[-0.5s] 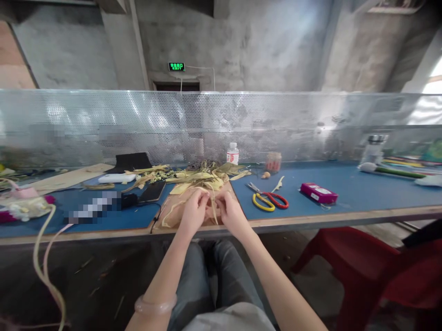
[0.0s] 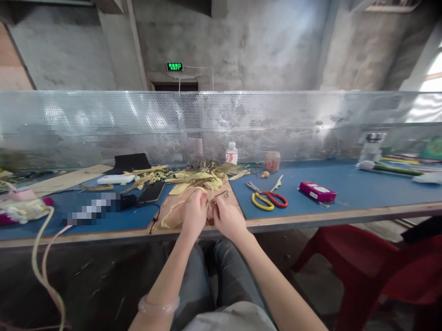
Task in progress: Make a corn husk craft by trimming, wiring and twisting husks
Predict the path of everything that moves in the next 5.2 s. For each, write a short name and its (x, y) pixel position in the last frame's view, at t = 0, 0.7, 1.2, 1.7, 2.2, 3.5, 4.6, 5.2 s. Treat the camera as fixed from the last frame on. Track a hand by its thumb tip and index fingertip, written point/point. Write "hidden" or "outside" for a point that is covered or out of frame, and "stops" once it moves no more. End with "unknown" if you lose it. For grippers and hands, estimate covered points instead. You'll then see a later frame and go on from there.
left hand: (206, 195)/(207, 200) (206, 194)/(207, 200) (208, 195)/(208, 201) (220, 207)/(215, 210) unknown
right hand: (214, 206)/(212, 205) (214, 207)/(212, 202) (216, 199)/(211, 200) (218, 196)/(216, 201) (221, 195)/(218, 201) (212, 209)/(207, 197) (211, 211)/(210, 209) (211, 212)/(212, 211)

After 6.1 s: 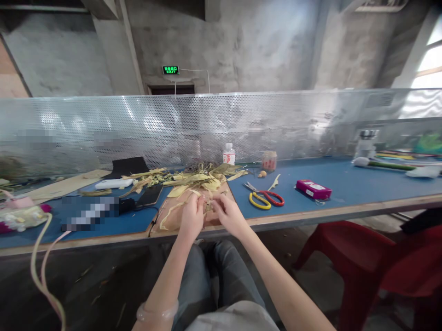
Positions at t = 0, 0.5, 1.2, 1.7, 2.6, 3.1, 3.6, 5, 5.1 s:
small twisted corn husk piece: (208, 202) (210, 200) (213, 203) (215, 204) (216, 206) (213, 204) (210, 206) (210, 200) (210, 199)
left hand: (203, 197)/(203, 205) (215, 204)/(213, 210) (210, 200)/(211, 201) (209, 203)/(214, 205) (217, 212)/(214, 210) (214, 206)/(210, 205) (211, 203)/(209, 204) (215, 204)/(213, 196) (212, 202)/(211, 194)
right hand: (214, 203)/(211, 202) (214, 202)/(211, 203) (220, 197)/(216, 200) (221, 198)/(217, 200) (222, 197)/(218, 199) (214, 205)/(215, 195) (211, 210)/(211, 195) (215, 201)/(213, 200) (215, 202)/(214, 195)

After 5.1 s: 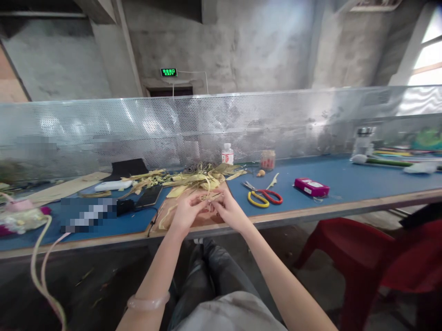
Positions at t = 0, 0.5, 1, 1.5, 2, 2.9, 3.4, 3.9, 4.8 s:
small twisted corn husk piece: (209, 198) (206, 198) (207, 204) (211, 195) (207, 188) (208, 186) (207, 185) (206, 183) (206, 180)
left hand: (210, 201)/(209, 193) (207, 200)/(206, 194) (209, 209)/(213, 202) (215, 200)/(215, 196) (210, 187)/(210, 186) (211, 190)/(208, 186) (212, 191)/(207, 187) (206, 183)/(206, 186) (200, 181)/(200, 181)
right hand: (213, 201)/(212, 194) (212, 205)/(206, 206) (214, 202)/(210, 204) (214, 193)/(215, 192) (212, 185)/(211, 186) (208, 186)/(210, 191) (207, 187)/(212, 187) (207, 183)/(213, 186) (213, 178)/(214, 183)

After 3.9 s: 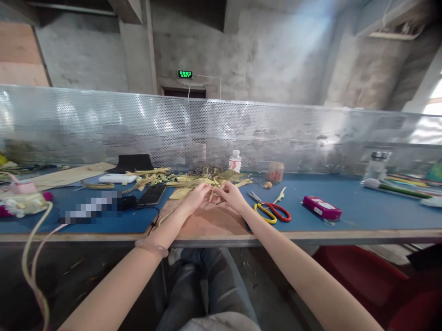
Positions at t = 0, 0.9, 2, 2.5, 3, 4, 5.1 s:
left hand: (214, 189)/(213, 191) (207, 185)/(207, 186) (207, 183)/(207, 185) (216, 187)/(218, 191) (219, 196)/(221, 196) (210, 188)/(209, 191) (215, 188)/(211, 192)
right hand: (215, 188)/(220, 192) (221, 184)/(222, 189) (218, 182)/(220, 190) (217, 184)/(215, 189) (216, 187)/(212, 191) stops

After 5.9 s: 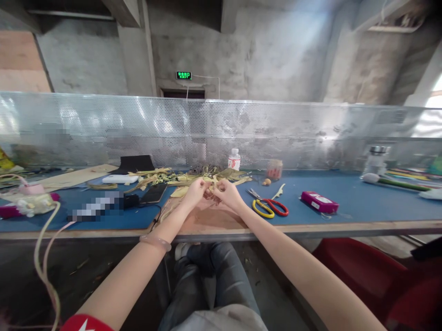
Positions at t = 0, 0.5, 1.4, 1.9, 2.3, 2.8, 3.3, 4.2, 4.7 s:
left hand: (213, 181)/(209, 188) (217, 192)/(215, 190) (215, 194)/(216, 186) (217, 189)/(218, 185) (214, 187)/(215, 183) (217, 191)/(217, 187) (218, 193)/(218, 190) (214, 187)/(217, 189) (217, 188)/(217, 190)
right hand: (213, 190)/(216, 188) (215, 184)/(218, 188) (215, 184)/(218, 188) (216, 186)/(215, 179) (216, 185)/(215, 178) (217, 184)/(216, 186) (219, 182)/(218, 185) (221, 181)/(221, 185) (218, 184)/(217, 187)

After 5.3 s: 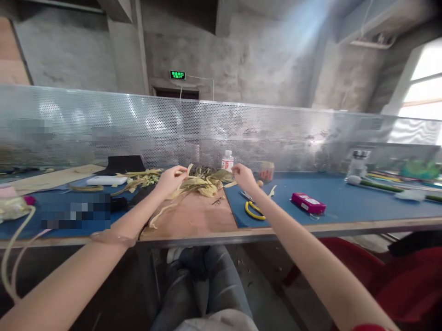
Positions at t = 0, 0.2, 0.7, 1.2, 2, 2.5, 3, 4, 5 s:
small twisted corn husk piece: (189, 170) (177, 182) hidden hidden hidden hidden hidden hidden hidden
long narrow corn husk strip: hidden hidden hidden hidden hidden (166, 181) (163, 169) (181, 162) (195, 184)
left hand: (188, 174)/(189, 174) (176, 184)/(178, 183) (162, 184)/(165, 182) (161, 193)/(167, 188) (157, 194)/(163, 189) (159, 188)/(164, 179) (169, 190)/(167, 189) (166, 191)/(162, 188) (163, 190)/(160, 189)
right hand: (237, 173)/(230, 171) (246, 178)/(242, 182) (181, 191)/(181, 193) (172, 201)/(173, 201) (177, 200)/(179, 202) (172, 182)/(170, 183) (166, 161)/(164, 162) (198, 139)/(197, 140) (267, 194)/(264, 190)

